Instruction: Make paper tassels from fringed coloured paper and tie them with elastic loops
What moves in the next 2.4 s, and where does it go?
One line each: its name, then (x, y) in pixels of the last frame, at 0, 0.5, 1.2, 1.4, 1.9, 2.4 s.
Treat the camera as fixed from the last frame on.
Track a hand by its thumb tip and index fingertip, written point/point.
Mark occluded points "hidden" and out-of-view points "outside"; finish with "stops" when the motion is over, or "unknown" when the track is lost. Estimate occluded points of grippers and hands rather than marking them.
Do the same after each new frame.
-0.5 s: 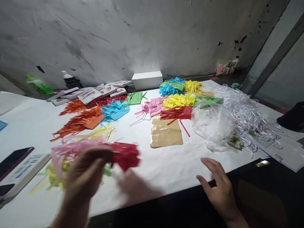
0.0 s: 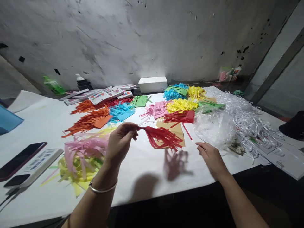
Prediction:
red paper tassel: (161, 137) (168, 142) (158, 136) (164, 140) (153, 134) (155, 158)
left hand: (139, 129)/(139, 127) (152, 128)/(153, 127) (142, 127)/(142, 125) (153, 132)/(154, 131) (130, 126)/(129, 123) (145, 140)/(148, 139)
right hand: (199, 147)/(194, 145) (187, 141)/(179, 134) (190, 140)/(186, 136) (175, 144)/(171, 134) (178, 139)/(174, 141) (154, 149)/(149, 143)

